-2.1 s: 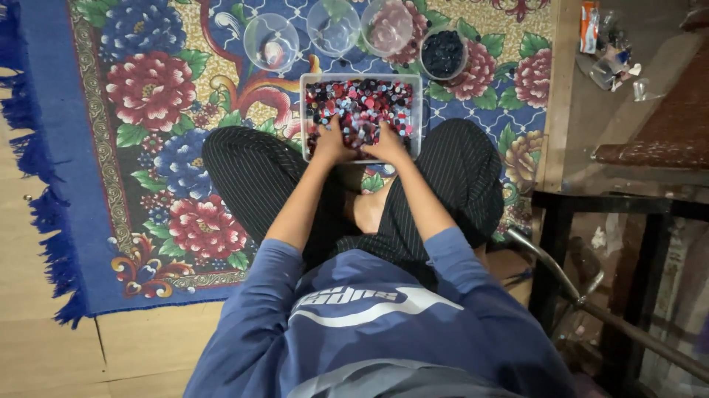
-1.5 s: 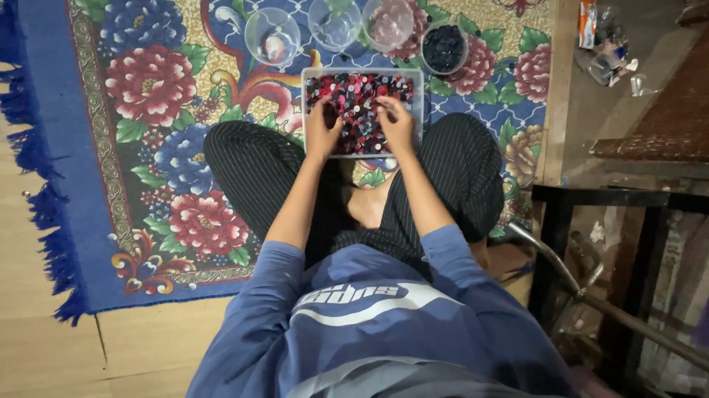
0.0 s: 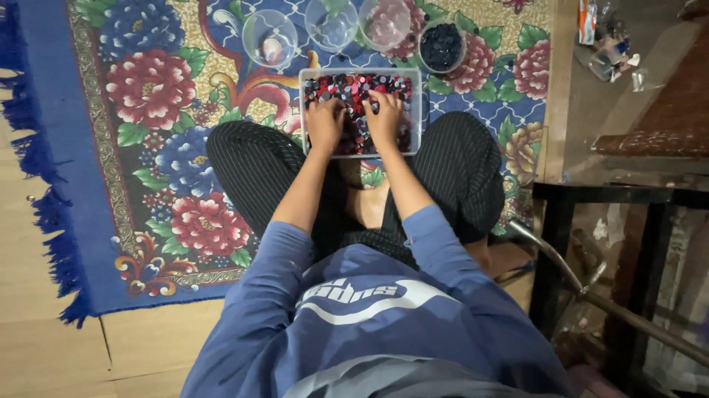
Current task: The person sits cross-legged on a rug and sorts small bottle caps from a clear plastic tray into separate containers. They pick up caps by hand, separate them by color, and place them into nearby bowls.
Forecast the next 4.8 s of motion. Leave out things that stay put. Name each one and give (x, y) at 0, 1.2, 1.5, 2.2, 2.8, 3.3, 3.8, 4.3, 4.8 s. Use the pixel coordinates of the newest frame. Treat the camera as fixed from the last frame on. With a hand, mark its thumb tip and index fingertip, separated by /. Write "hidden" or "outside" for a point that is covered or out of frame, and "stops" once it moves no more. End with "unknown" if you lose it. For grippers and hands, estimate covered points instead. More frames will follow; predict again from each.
small dark cap: hidden (376, 104) (430, 69) hidden hidden hidden hidden hidden hidden
small dark cap: hidden hidden hidden hidden (339, 107) (348, 104) (338, 115) (355, 124) (357, 120)
left hand: (346, 111)/(342, 107) (345, 123)/(342, 118) (343, 122)/(341, 119) (353, 126)/(353, 121) (345, 107)/(340, 102) (353, 106)/(350, 103) (344, 116)/(341, 110) (351, 123)/(350, 115) (357, 125)/(357, 116)
right hand: (365, 103)/(369, 92) (371, 106)/(377, 100) (420, 67)/(425, 62) (349, 126)/(352, 118) (357, 121)/(355, 116) (358, 119)/(356, 115) (387, 100)/(392, 93) (355, 127)/(359, 115) (358, 120)/(357, 116)

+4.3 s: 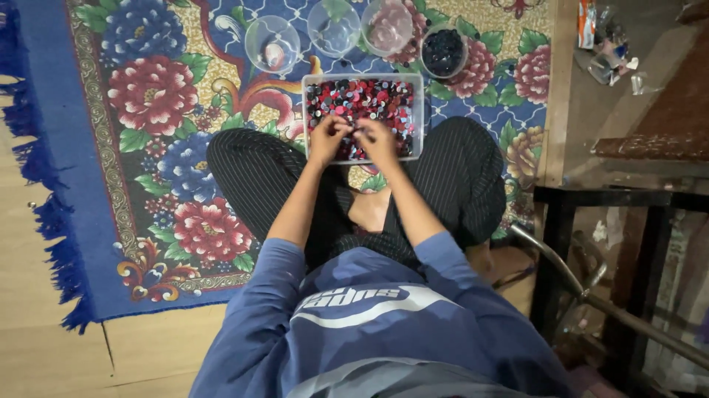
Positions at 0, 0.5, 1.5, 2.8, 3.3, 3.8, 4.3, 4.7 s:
left hand: (348, 127)/(347, 119) (354, 130)/(355, 120) (351, 142)/(347, 124) (350, 129)/(349, 123) (357, 133)/(355, 126) stops
right hand: (352, 131)/(357, 120) (355, 125)/(355, 120) (357, 138)/(354, 121) (371, 117)/(368, 111) (358, 124)/(354, 120) (359, 127)/(353, 120) (357, 127)/(354, 120) (367, 124)/(368, 112)

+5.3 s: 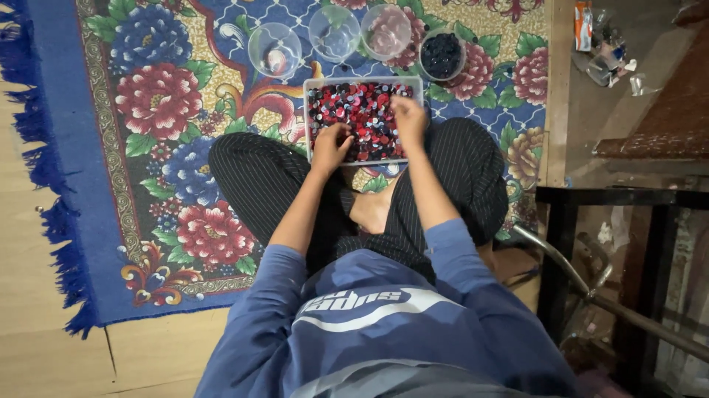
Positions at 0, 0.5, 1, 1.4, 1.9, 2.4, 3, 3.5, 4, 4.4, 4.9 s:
left hand: (352, 138)/(351, 129) (352, 139)/(337, 116) (353, 141)/(348, 132) (351, 134)/(348, 127) (352, 135)/(348, 129) (348, 130)/(349, 126) (356, 137)/(352, 131) (364, 149)/(361, 136) (360, 134)/(362, 133) (356, 132)/(355, 127) (351, 128)/(351, 124)
right hand: (392, 104)/(391, 98) (408, 108)/(409, 95) (356, 137)/(353, 130) (360, 127)/(358, 120) (359, 129)/(363, 125) (357, 130)/(359, 126) (368, 119)/(368, 115) (372, 118)/(372, 112) (370, 117)/(370, 113) (368, 117)/(368, 114) (356, 126)/(355, 121)

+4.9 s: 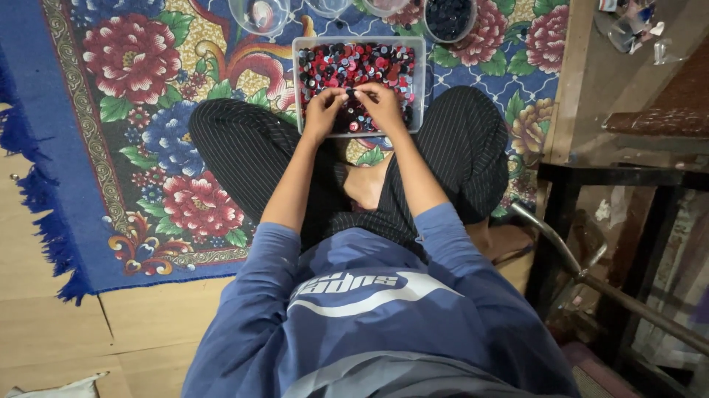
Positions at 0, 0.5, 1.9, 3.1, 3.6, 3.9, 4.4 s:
small dark cap: (350, 94) (351, 93) (348, 94) (465, 4) hidden hidden hidden
left hand: (349, 94)/(348, 89) (348, 96)/(349, 92) (344, 95)/(344, 86) (345, 95)/(332, 73) (364, 118)/(361, 106) (362, 114)/(361, 110) (347, 95)/(344, 88)
right hand: (354, 92)/(353, 87) (355, 91)/(353, 86) (351, 94)/(354, 86) (456, 2)/outside (369, 111)/(376, 91) (367, 110)/(369, 99) (354, 101)/(352, 95)

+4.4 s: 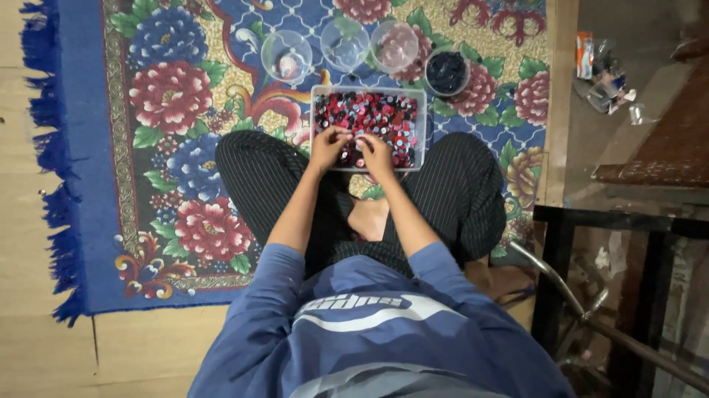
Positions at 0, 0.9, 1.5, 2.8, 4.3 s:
right hand: (358, 140)/(356, 135) (369, 133)/(366, 125) (361, 135)/(363, 128) (372, 134)/(369, 129) (368, 134)/(369, 128)

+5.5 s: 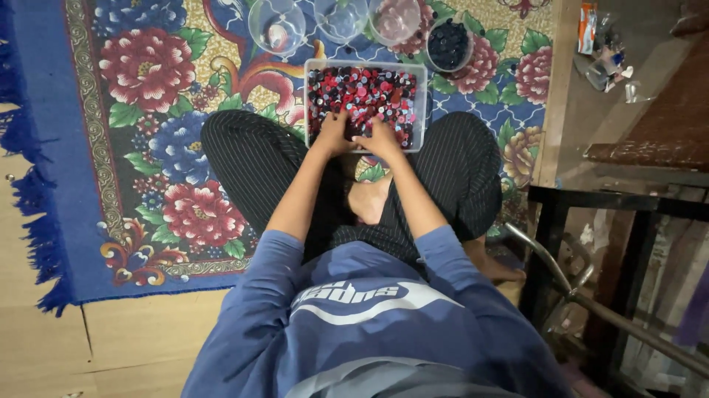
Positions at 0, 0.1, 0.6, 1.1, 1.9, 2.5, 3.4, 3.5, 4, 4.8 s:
left hand: (357, 145)/(351, 118) (359, 141)/(353, 115) (340, 114)/(338, 100) (344, 119)/(344, 109) (357, 95)/(351, 88) (350, 110)/(345, 104) (350, 111)/(344, 105) stops
right hand: (352, 140)/(369, 124) (352, 138)/(366, 118) (384, 107)/(386, 93) (367, 115)/(369, 106) (370, 109)/(370, 103) (363, 99)/(367, 88) (372, 107)/(370, 96) (374, 105)/(373, 97) (373, 102)/(370, 99) (357, 119)/(357, 113)

